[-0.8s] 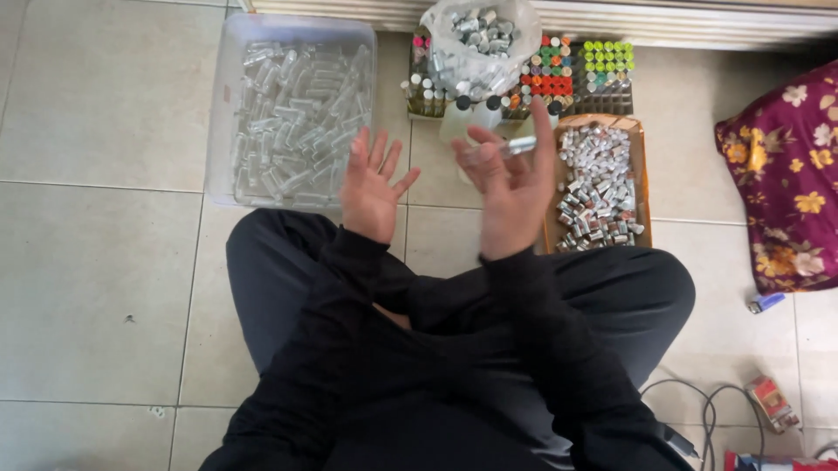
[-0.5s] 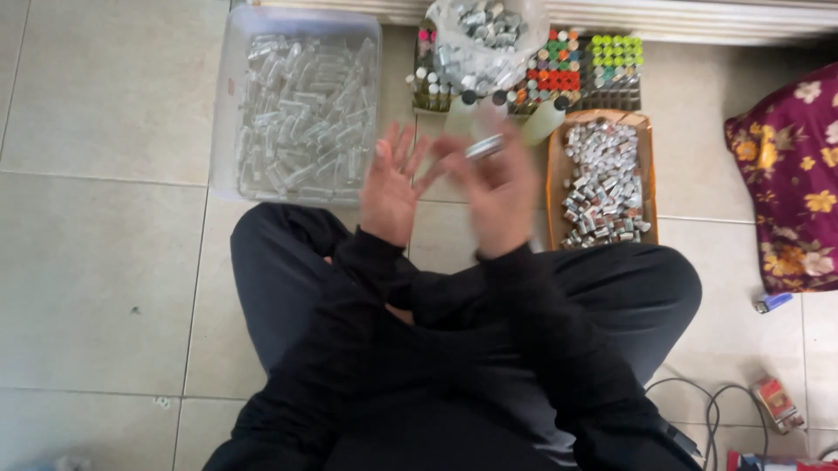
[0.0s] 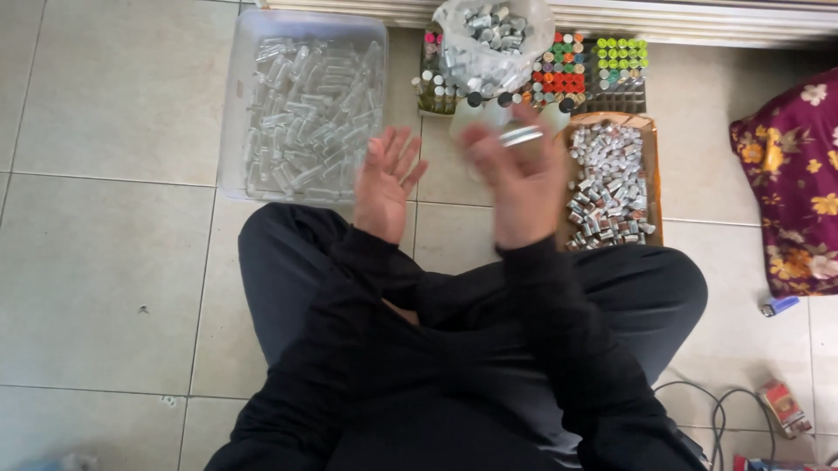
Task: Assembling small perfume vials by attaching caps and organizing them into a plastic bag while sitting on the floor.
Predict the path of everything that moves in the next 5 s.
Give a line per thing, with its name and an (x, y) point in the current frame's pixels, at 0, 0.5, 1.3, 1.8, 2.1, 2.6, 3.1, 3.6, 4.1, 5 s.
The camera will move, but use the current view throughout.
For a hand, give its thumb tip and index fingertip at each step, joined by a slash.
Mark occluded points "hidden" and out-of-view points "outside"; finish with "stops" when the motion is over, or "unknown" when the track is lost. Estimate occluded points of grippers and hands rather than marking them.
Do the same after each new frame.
small glass vial with silver cap: (504, 140) (529, 135) (470, 153) (510, 126) (438, 176) (444, 170) (444, 174) (459, 171) (491, 146) (426, 187)
left hand: (370, 144)/(393, 130) (357, 149)/(373, 130) (386, 151)/(385, 131) (379, 154)/(361, 136) (417, 152)/(395, 136) (421, 152)/(391, 128) (401, 158)/(387, 126) (379, 167)/(367, 145) (381, 163)/(361, 140) (400, 151)/(416, 150)
right hand: (474, 148)/(507, 111) (497, 138)/(549, 101) (447, 159)/(478, 126) (494, 130)/(525, 103) (425, 178)/(461, 141) (429, 176)/(463, 135) (428, 173)/(456, 141) (439, 167)/(463, 144) (473, 150)/(496, 122) (409, 190)/(431, 160)

